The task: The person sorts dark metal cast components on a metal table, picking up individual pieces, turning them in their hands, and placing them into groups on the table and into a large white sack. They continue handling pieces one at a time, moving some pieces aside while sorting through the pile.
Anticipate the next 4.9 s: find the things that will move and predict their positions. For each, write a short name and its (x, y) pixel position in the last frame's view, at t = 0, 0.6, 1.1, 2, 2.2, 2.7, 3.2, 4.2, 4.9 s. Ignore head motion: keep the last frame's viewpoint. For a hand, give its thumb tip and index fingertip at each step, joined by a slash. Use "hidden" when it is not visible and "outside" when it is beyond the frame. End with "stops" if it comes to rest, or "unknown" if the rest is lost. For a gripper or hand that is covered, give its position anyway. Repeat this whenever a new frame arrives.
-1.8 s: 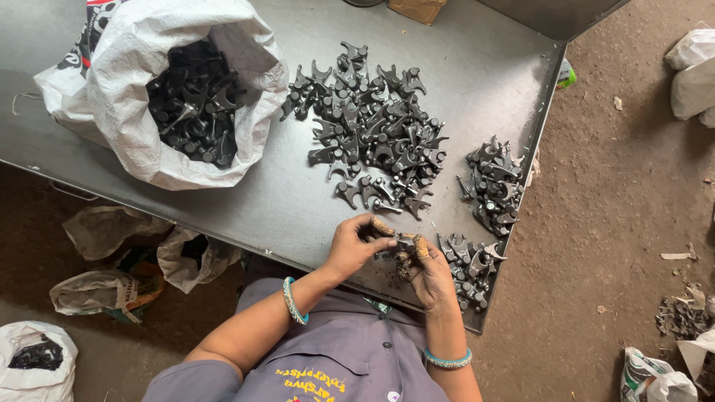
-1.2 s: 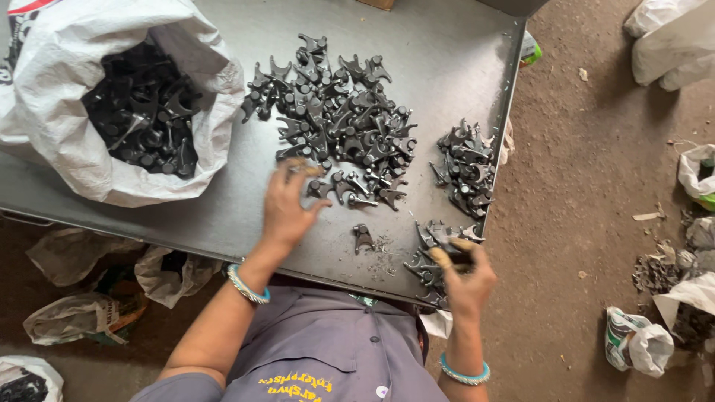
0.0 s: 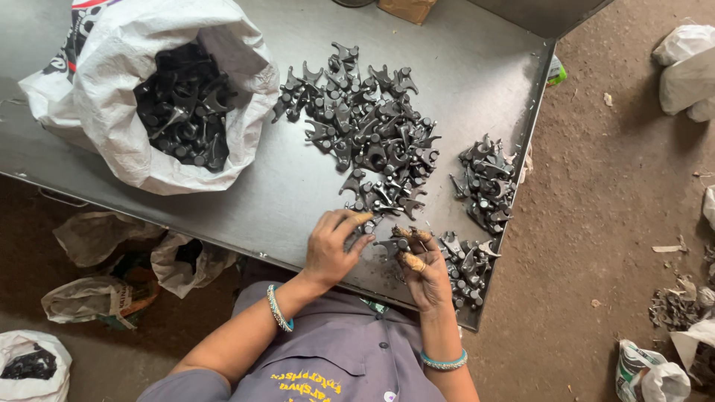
dark metal fork casting: (394, 245) (382, 244) (322, 202) (345, 230) (344, 232) (324, 239) (327, 237) (333, 234) (346, 239)
dark metal fork casting: (366, 226) (368, 224) (371, 232) (410, 251) (404, 249) (335, 234) (363, 251) (340, 228) (350, 237)
dark metal fork casting: hidden hidden (354, 216) (367, 226) (371, 224) (362, 227) (399, 244) (346, 226) (350, 227)
dark metal fork casting: hidden hidden hidden hidden hidden hidden hidden (373, 238) (399, 241)
left hand: (370, 237)/(366, 215) (377, 236)/(372, 238) (312, 186)/(316, 191) (369, 246)/(356, 218) (372, 234)/(363, 227) (343, 217)/(348, 220) (390, 241)/(387, 239) (344, 197)/(350, 205) (366, 219)/(372, 216)
right hand: (410, 259)/(417, 235) (394, 253)/(390, 238) (357, 249)/(369, 227) (428, 243)/(417, 243) (418, 244)/(411, 241) (363, 235)/(363, 217) (422, 246)/(425, 231) (375, 246)/(393, 228) (412, 240)/(403, 230)

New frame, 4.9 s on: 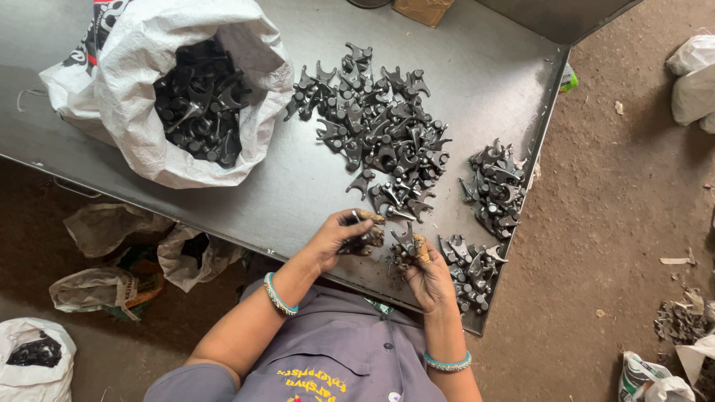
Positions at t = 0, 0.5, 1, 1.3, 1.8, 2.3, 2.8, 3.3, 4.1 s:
dark metal fork casting: (353, 239) (277, 167) hidden hidden hidden hidden hidden hidden hidden
dark metal fork casting: (356, 237) (281, 167) hidden hidden hidden hidden hidden hidden hidden
dark metal fork casting: (357, 227) (283, 164) hidden hidden hidden hidden hidden hidden hidden
dark metal fork casting: (406, 242) (503, 221) (506, 202) hidden hidden hidden hidden hidden hidden
dark metal fork casting: hidden hidden (383, 199) (385, 198) (405, 238) (399, 246) (402, 247) (350, 225) hidden
dark metal fork casting: (361, 182) (361, 182) (361, 182) (363, 184) (376, 213) (379, 209) (379, 209) (377, 207) (413, 247)
left hand: (374, 220)/(380, 217) (253, 132)/(275, 132) (346, 176)/(346, 156) (357, 202)/(374, 172) (382, 234)/(379, 202) (393, 232)/(391, 228) (393, 228)/(391, 228) (374, 207)/(372, 204) (377, 246)/(360, 217)
right hand: (418, 242)/(409, 232) (486, 217)/(494, 213) (491, 192)/(501, 186) (392, 225)/(383, 210) (414, 248)/(427, 229) (417, 243)/(417, 229) (420, 244)/(410, 240) (375, 224)/(386, 194) (416, 258)/(428, 239)

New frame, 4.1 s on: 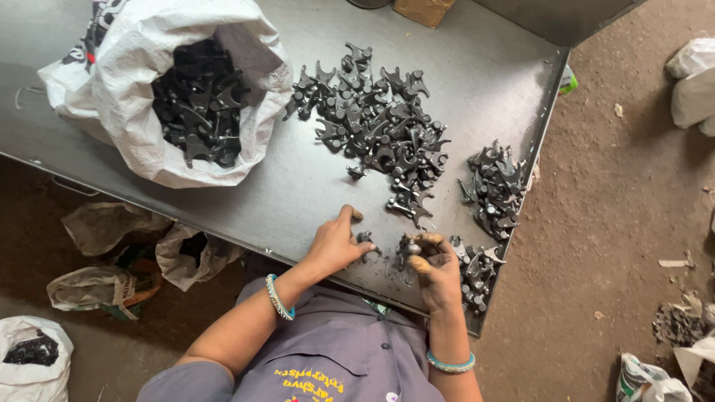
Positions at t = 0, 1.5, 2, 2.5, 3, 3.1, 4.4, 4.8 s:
dark metal fork casting: hidden (368, 266) (364, 264) (233, 129) hidden hidden hidden hidden
dark metal fork casting: (411, 248) (371, 263) (368, 261) (237, 131) hidden hidden hidden hidden
dark metal fork casting: (366, 242) (404, 247) (397, 240) (230, 117) hidden hidden hidden hidden
dark metal fork casting: hidden hidden (403, 205) (398, 220) (400, 233) (404, 236) (443, 235) (533, 159)
left hand: (375, 246)/(358, 217) (399, 238)/(396, 249) (389, 214)/(402, 241) (191, 112)/(231, 97) (357, 73)/(347, 47) (357, 72)/(346, 55) (366, 232)/(361, 206) (348, 247)/(341, 187)
right hand: (414, 259)/(426, 240) (421, 247)/(420, 230) (410, 244)/(407, 232) (379, 231)/(392, 219) (393, 246)/(408, 233) (398, 247)/(412, 233) (448, 238)/(448, 229) (526, 147)/(539, 150)

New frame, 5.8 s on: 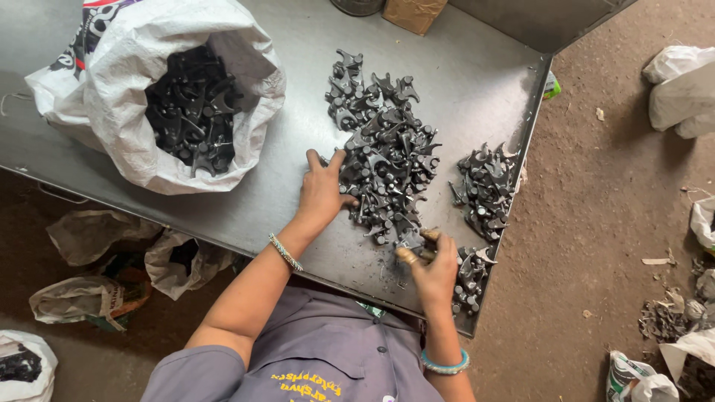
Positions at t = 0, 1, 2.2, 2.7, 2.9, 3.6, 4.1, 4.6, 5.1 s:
dark metal fork casting: (421, 250) (410, 251) (353, 230) (362, 243) (362, 244) (327, 227) (349, 257) (363, 249) (310, 208)
dark metal fork casting: hidden (364, 225) (396, 236) (389, 242) (390, 244) (328, 220) (352, 238) (363, 233) (313, 202)
dark metal fork casting: hidden hidden hidden hidden hidden (377, 240) (410, 236) (413, 244) (319, 196)
left hand: (356, 203)/(343, 149) (365, 235)/(362, 215) (379, 233)/(379, 216) (387, 237)/(387, 236) (388, 237)/(387, 241) (328, 187)/(346, 203) (373, 245)/(378, 239) (387, 232)/(392, 229) (301, 173)/(321, 178)
right hand: (399, 251)/(426, 238) (422, 253)/(421, 246) (413, 249)/(416, 233) (407, 238)/(396, 250) (404, 244)/(395, 249) (382, 257)/(383, 234) (422, 248)/(427, 235) (439, 237)/(423, 239) (375, 245)/(389, 228)

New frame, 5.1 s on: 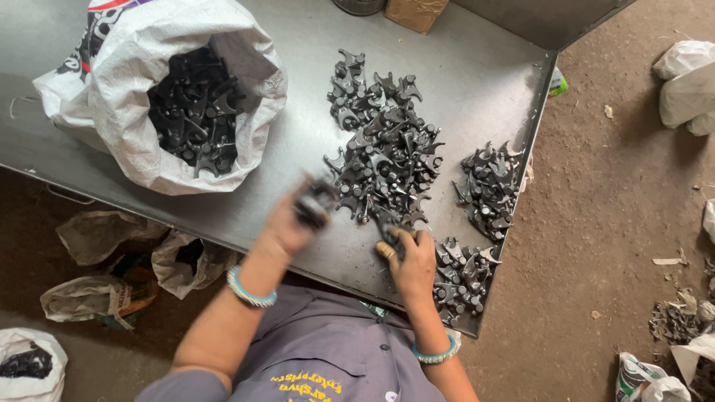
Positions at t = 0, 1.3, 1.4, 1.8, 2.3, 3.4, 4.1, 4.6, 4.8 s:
dark metal fork casting: (390, 231) (349, 231) (346, 230) (344, 219) (342, 227) (363, 255) (345, 220) (359, 223) (357, 231)
dark metal fork casting: hidden (380, 214) (380, 218) (389, 246) (399, 245) (368, 247) (347, 216) (361, 220) (359, 227)
dark metal fork casting: hidden hidden hidden hidden hidden hidden (394, 246) (412, 246) (407, 247)
left hand: (303, 173)/(323, 178) (342, 200)/(364, 207) (338, 199)/(361, 205) (342, 192)/(369, 192) (350, 199)/(362, 201) (369, 213)/(387, 232) (356, 221)/(359, 208) (378, 223)/(378, 211) (381, 225)/(382, 223)
right hand: (378, 245)/(392, 227) (375, 228)/(386, 204) (373, 234)/(384, 211) (386, 254)/(391, 232) (380, 252)/(401, 236) (386, 261)/(387, 243) (389, 259)/(402, 235) (422, 250)/(422, 231) (418, 250)/(417, 232)

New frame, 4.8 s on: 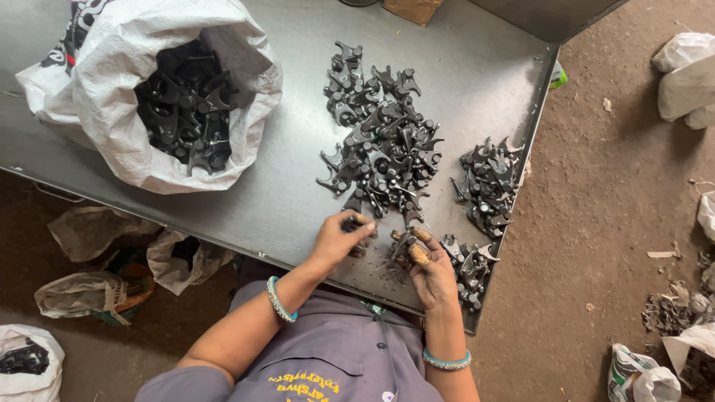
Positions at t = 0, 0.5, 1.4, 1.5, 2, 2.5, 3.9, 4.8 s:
dark metal fork casting: (354, 228) (284, 181) hidden hidden hidden hidden hidden hidden
dark metal fork casting: (356, 224) (288, 174) hidden hidden hidden hidden hidden hidden
dark metal fork casting: (404, 243) (290, 179) hidden hidden hidden hidden hidden hidden
dark metal fork casting: (412, 213) (408, 216) (395, 243) (393, 237) (324, 204) (338, 208) hidden (326, 220)
dark metal fork casting: hidden hidden hidden hidden (380, 210) (405, 237) (408, 245) hidden
left hand: (379, 222)/(379, 220) (270, 142)/(289, 147) (390, 240)/(385, 228) (387, 235)/(381, 228) (352, 199)/(344, 190) (355, 216)/(348, 202) (345, 221)/(347, 186) (356, 210)/(350, 202)
right hand: (416, 246)/(415, 228) (396, 221)/(411, 204) (408, 243)/(411, 221) (403, 240)/(406, 224) (379, 229)/(379, 204) (417, 244)/(419, 229) (399, 245)/(411, 236) (368, 238)/(381, 223)

